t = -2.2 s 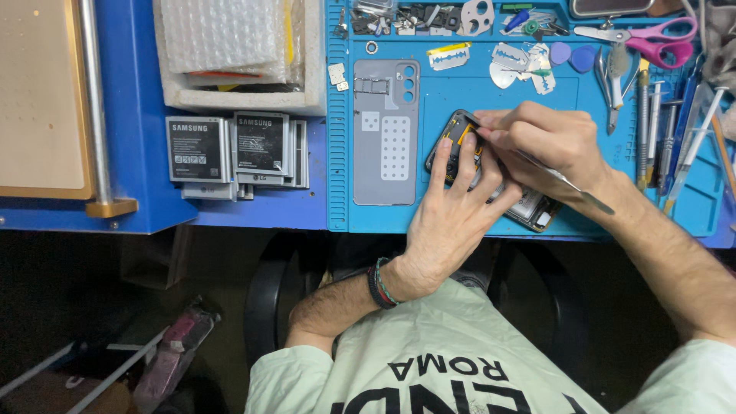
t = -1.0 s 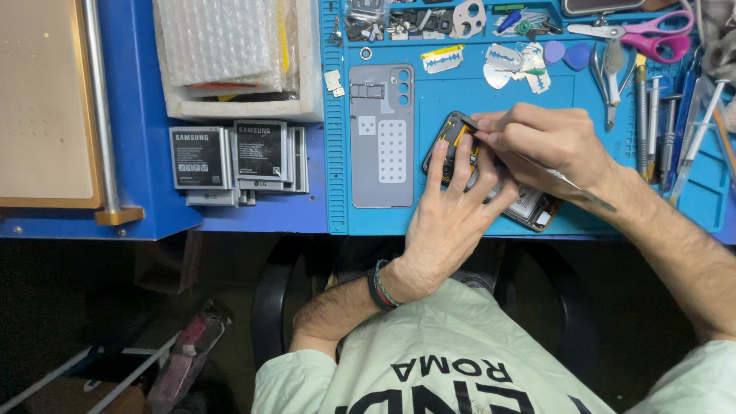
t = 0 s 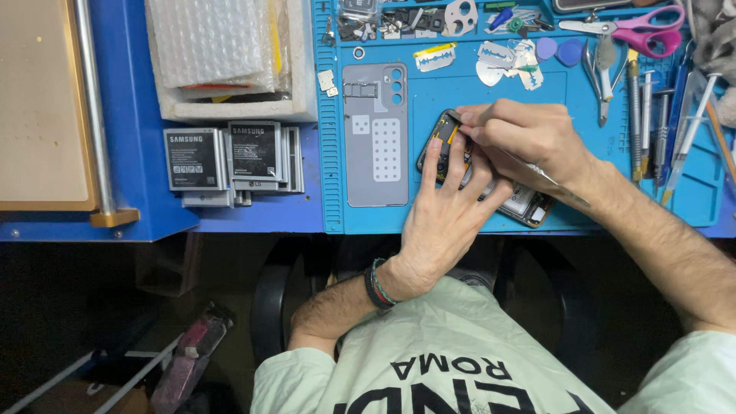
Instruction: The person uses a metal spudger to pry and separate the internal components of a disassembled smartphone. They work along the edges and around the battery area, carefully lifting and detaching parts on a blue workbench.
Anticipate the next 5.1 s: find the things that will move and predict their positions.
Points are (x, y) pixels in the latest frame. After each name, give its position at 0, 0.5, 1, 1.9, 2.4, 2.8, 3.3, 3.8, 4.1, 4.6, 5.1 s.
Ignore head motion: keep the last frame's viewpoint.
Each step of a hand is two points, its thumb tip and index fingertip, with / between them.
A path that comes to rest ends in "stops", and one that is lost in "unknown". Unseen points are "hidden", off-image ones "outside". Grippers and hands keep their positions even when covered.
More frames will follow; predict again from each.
metal spudger: (524, 163) (530, 159) (588, 141) (479, 103) (471, 120) (486, 107) (496, 99) (548, 110) (573, 97) (582, 144) (551, 131)
left hand: (469, 193)/(497, 173) (471, 195)/(495, 177) (478, 195)/(512, 158) (468, 196)/(501, 168) (469, 197)/(497, 174) (474, 192)/(499, 166) (479, 191)/(507, 159) (466, 197)/(512, 155) (479, 237)/(514, 154) (474, 229)/(513, 154) (482, 187)/(507, 155)
right hand: (472, 140)/(476, 137) (477, 136)/(480, 139) (519, 103)/(532, 119) (460, 104)/(468, 110) (465, 100)/(469, 101) (469, 105)/(469, 103) (483, 100)/(478, 107) (514, 104)/(561, 135) (556, 98)/(551, 94) (517, 122)/(533, 122) (481, 126)/(498, 126)

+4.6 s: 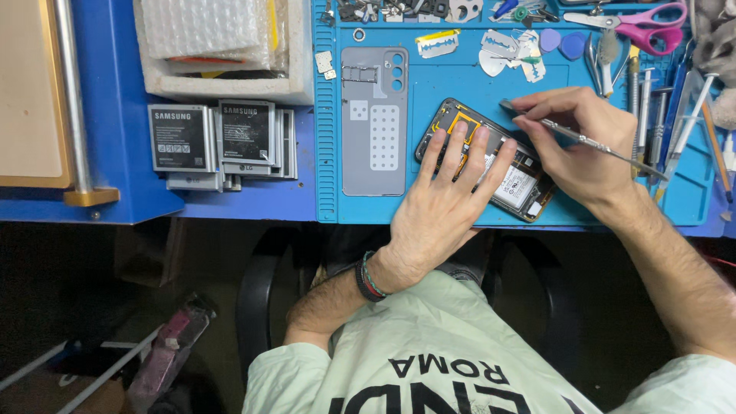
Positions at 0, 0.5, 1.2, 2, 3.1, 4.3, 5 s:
metal spudger: (582, 139) (552, 125) (538, 152) (529, 152) (536, 149) (537, 143) (512, 89)
left hand: (468, 223)/(512, 147) (478, 181)/(505, 148) (474, 181)/(496, 156) (468, 186)/(496, 162) (470, 182)/(493, 161) (464, 189)/(495, 161) (475, 183)/(511, 149)
right hand: (517, 115)/(533, 115) (480, 118)/(499, 118) (487, 135)/(483, 133) (477, 128)/(475, 129) (474, 124)/(484, 129) (472, 125)/(480, 128) (486, 91)/(454, 78)

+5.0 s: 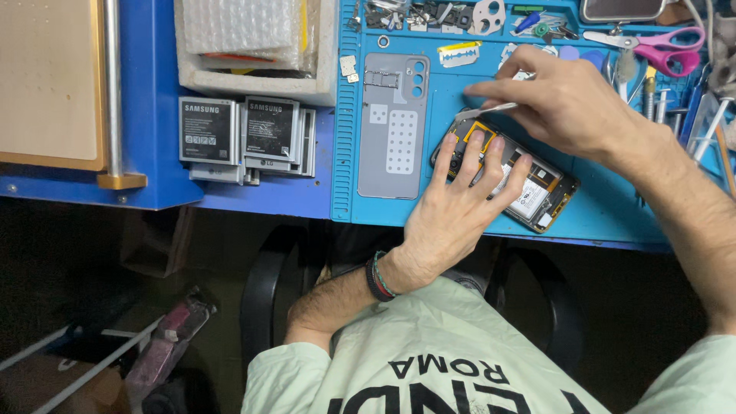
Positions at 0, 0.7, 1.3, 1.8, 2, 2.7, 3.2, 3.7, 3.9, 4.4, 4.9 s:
metal spudger: (529, 101) (502, 128) (499, 125) (609, 125) (605, 139) (600, 149) (558, 183) (564, 175) (550, 171) (552, 167) (551, 159)
opened smartphone: (504, 171) (503, 173) (503, 173) (504, 168) (501, 170) (480, 200) (474, 209) (479, 201) stops
left hand: (487, 191)/(525, 160) (482, 196)/(525, 162) (482, 198)/(526, 162) (534, 245)/(570, 170) (539, 242)/(585, 159) (538, 263)/(537, 260) (490, 312)/(507, 200) (478, 278)/(524, 202) (492, 286)/(517, 178) (483, 274)/(515, 180) (485, 267)/(518, 180)
right hand: (503, 102)/(472, 88) (490, 106)/(481, 105) (492, 97)/(489, 104) (601, 130)/(598, 117) (593, 132)/(589, 127) (581, 134)/(579, 134) (514, 150)/(518, 147) (529, 146)/(521, 140) (532, 147)/(521, 138) (544, 142)/(527, 138) (552, 135)/(533, 145)

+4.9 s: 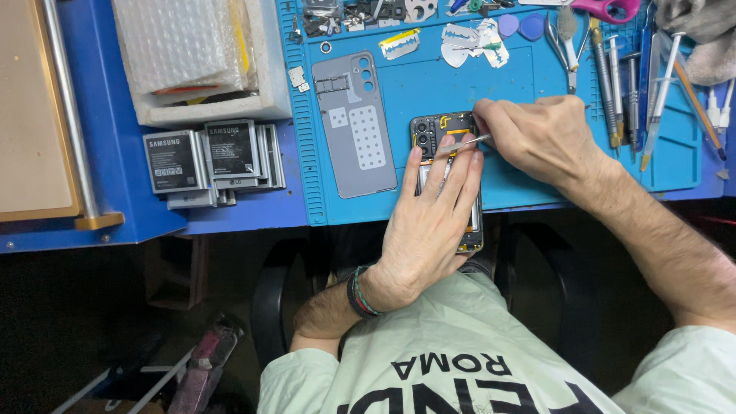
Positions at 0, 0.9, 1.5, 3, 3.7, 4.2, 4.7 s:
metal spudger: (513, 129) (560, 118) (511, 136) (543, 92) (597, 171) (507, 188) (510, 189)
left hand: (469, 247)/(478, 155) (472, 250)/(480, 152) (461, 242)/(478, 154) (427, 209)/(468, 177) (441, 177)/(473, 151) (453, 177)/(474, 148) (450, 178)/(474, 150)
right hand: (508, 105)/(492, 118) (507, 105)/(505, 100) (491, 109)/(484, 120) (530, 86)/(519, 84) (518, 131)/(537, 136) (481, 140)/(486, 151) (485, 143)/(486, 149)

